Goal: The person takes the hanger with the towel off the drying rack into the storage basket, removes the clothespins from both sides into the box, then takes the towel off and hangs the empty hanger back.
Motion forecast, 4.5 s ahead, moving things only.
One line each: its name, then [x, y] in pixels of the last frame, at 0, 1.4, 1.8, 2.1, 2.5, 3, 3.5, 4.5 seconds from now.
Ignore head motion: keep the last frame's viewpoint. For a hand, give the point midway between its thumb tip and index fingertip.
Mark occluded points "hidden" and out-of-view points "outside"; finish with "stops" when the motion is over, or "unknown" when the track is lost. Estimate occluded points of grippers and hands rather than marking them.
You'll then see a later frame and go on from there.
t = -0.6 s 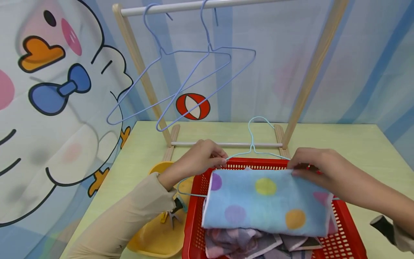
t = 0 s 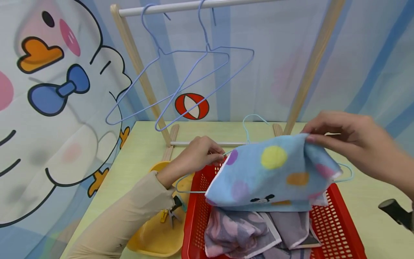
light turquoise wire hanger: [250, 142] [245, 135] [244, 129] [244, 124] [241, 118] [239, 115] [235, 111] [228, 97]
light blue polka-dot towel: [272, 175] [296, 188] [292, 201] [291, 205] [286, 209] stops
left hand: [223, 156] [219, 149] [218, 145] [217, 141] [215, 137] [214, 134] [211, 130] [204, 120]
right hand: [299, 136] [331, 133] [316, 154] [307, 166] [298, 180] [295, 184] [301, 172] [303, 98]

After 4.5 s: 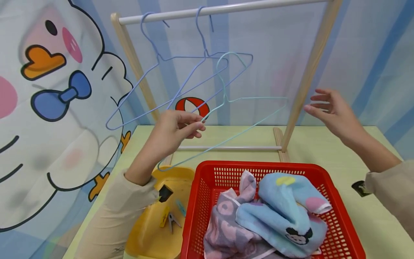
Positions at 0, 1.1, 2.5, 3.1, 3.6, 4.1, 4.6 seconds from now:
light turquoise wire hanger: [226, 101] [233, 67] [252, 55] [253, 56] [256, 55] stops
left hand: [203, 124] [212, 98] [234, 79] [233, 80] [232, 80] [233, 91] unknown
right hand: [302, 101] [288, 90] stops

